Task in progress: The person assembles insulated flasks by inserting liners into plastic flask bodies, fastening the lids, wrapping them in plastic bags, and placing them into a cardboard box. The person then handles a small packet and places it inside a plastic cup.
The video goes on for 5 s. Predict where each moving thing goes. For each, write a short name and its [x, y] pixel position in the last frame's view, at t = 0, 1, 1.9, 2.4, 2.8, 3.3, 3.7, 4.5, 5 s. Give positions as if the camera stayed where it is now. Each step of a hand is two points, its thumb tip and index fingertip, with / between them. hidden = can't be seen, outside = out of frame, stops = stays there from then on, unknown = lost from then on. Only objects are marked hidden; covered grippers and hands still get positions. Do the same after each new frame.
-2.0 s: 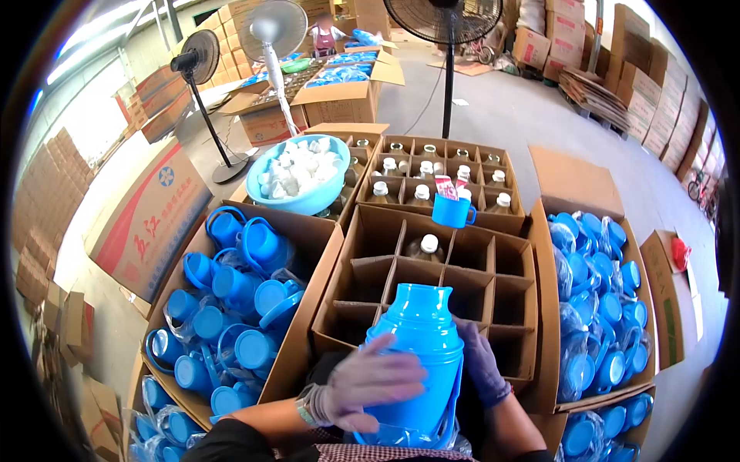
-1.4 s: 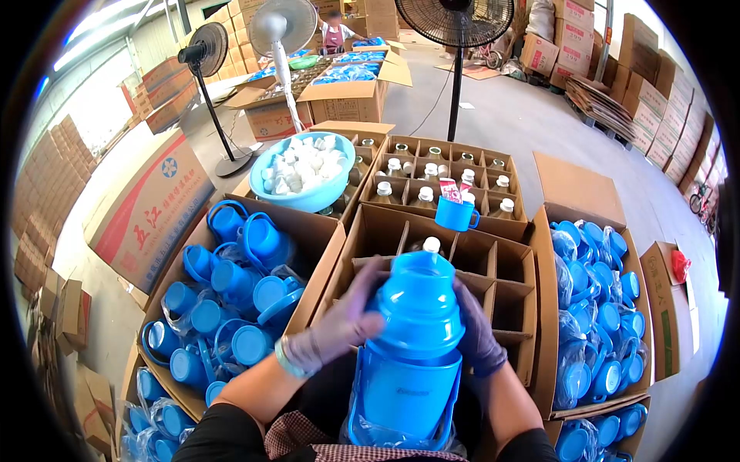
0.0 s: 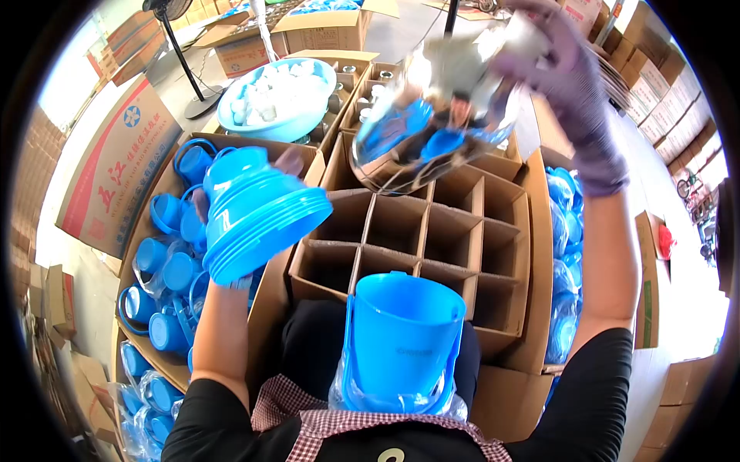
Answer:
blue plastic flask body: [401, 344] [401, 344] [401, 344] [398, 371] [383, 347] [390, 415] [387, 446] [417, 451] [402, 451]
blue funnel-shaped flask lid: [260, 216] [307, 171] [410, 272] [410, 282] [405, 269] [402, 385] [433, 401] [479, 365] [465, 402]
silver glass flask liner: [434, 115] [412, 268] hidden hidden hidden hidden hidden hidden hidden
clear plastic bag: [395, 403] [395, 403] [395, 403] [395, 403] [394, 433] outside outside outside outside
left hand: [185, 189]/[272, 150] [247, 156]/[331, 143] [409, 261]/[426, 238] [424, 296]/[409, 245] [383, 266]/[391, 259] [394, 368]/[405, 315] outside/[385, 447] outside/[382, 437] outside/[381, 454]
right hand: [495, 58]/[501, 21] [406, 203]/[424, 196] [442, 243]/[440, 216] [444, 307]/[451, 225] [409, 404]/[435, 320] outside outside outside/[496, 447] outside

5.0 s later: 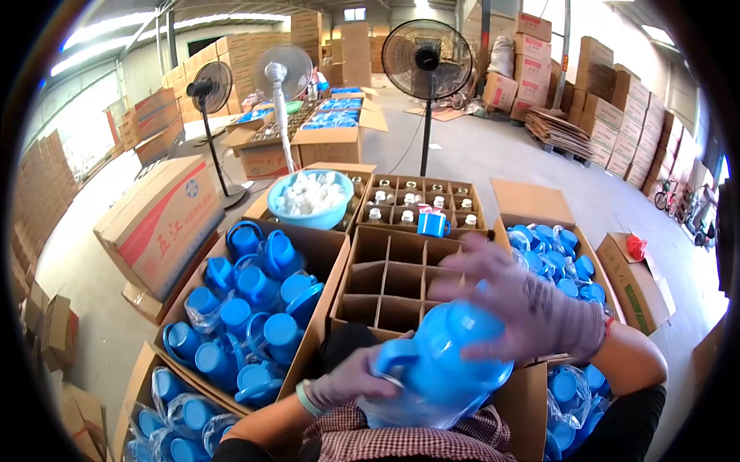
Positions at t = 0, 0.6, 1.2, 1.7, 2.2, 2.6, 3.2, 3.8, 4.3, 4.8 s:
blue plastic flask body: [434, 383] [432, 375] [439, 376] [418, 323] [403, 334] [416, 329] [396, 335] [372, 318] [290, 247] [316, 277]
blue funnel-shaped flask lid: [465, 337] [462, 334] [460, 335] [306, 257] [322, 267] [306, 271] [299, 272] [424, 259] [320, 215] [329, 265]
clear plastic bag: [405, 412] [406, 405] [423, 396] [429, 332] [410, 347] [421, 341] [403, 344] [349, 343] [275, 258] hidden
left hand: [408, 393]/[420, 341] [404, 367]/[411, 330] [432, 367]/[413, 310] [301, 319]/[331, 297] [301, 325]/[334, 307] [302, 330]/[336, 310] [289, 334]/[324, 314] [289, 325]/[303, 272] [277, 238]/[278, 219] [301, 271]/[301, 267]
right hand: [463, 331]/[455, 290] [465, 325]/[452, 297] [465, 320]/[463, 291] [486, 353]/[498, 339] [467, 351]/[448, 343] [486, 344]/[472, 333] [468, 344]/[449, 335] [433, 316]/[435, 290] [328, 213]/[321, 207] [316, 257]/[315, 257]

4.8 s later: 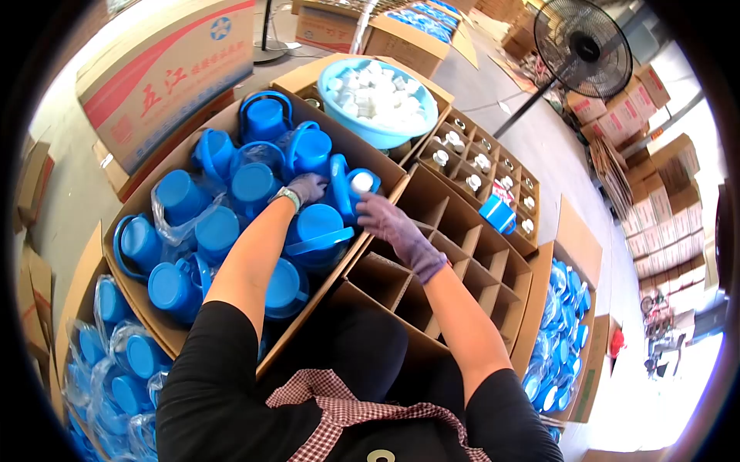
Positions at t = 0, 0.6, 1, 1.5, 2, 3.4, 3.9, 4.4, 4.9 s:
small blue plastic cup: [497, 214] [497, 214] [494, 219] [498, 291] [482, 313] [548, 325] stops
red and white snack packet: [504, 193] [504, 193] [498, 198] [475, 257] [481, 251] [500, 286] [474, 290] [499, 309] [519, 396]
left hand: [324, 187]/[325, 180] [376, 267]/[384, 239] [380, 274]/[389, 243] [494, 259]/[487, 245] [503, 246]/[507, 240] [507, 305]/[506, 290] [513, 300]/[520, 269] [510, 339]/[525, 338] [473, 420]/[490, 418]
right hand: [371, 209]/[364, 200] [508, 273]/[516, 260] [495, 231]/[506, 223] [494, 312]/[507, 300] [467, 328]/[480, 318] [506, 311]/[501, 300] [485, 316]/[489, 306] [502, 329]/[511, 312] [516, 378]/[522, 371]

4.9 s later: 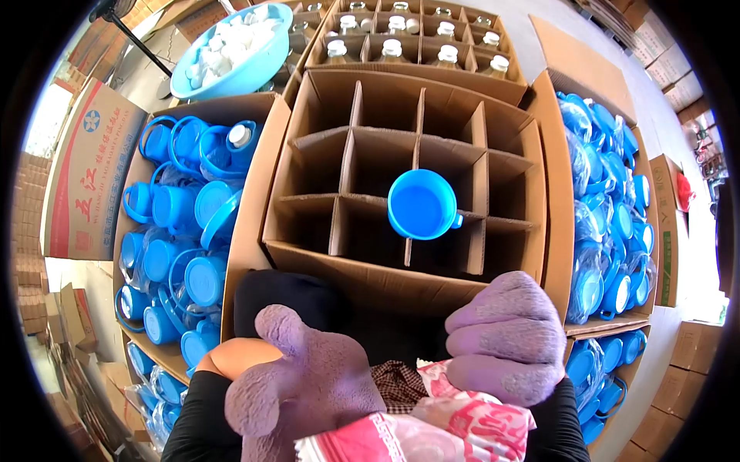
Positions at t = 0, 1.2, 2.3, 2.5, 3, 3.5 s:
small blue plastic cup: [422, 204] [422, 204] [422, 204] [434, 226] [413, 159] [399, 40]
red and white snack packet: [428, 427] [448, 244] [449, 169] [428, 184] [430, 123] [425, 28]
left hand: [357, 444]/outside [293, 233]/[356, 143] [387, 161]/[362, 124] [394, 163]/[367, 140] [400, 176]/[378, 158] [366, 139]/[353, 131]
right hand: [442, 372]/[433, 371] [433, 248]/[436, 220] [442, 197]/[455, 180] [432, 205]/[466, 185] [452, 154]/[460, 164] [428, 44]/[443, 63]

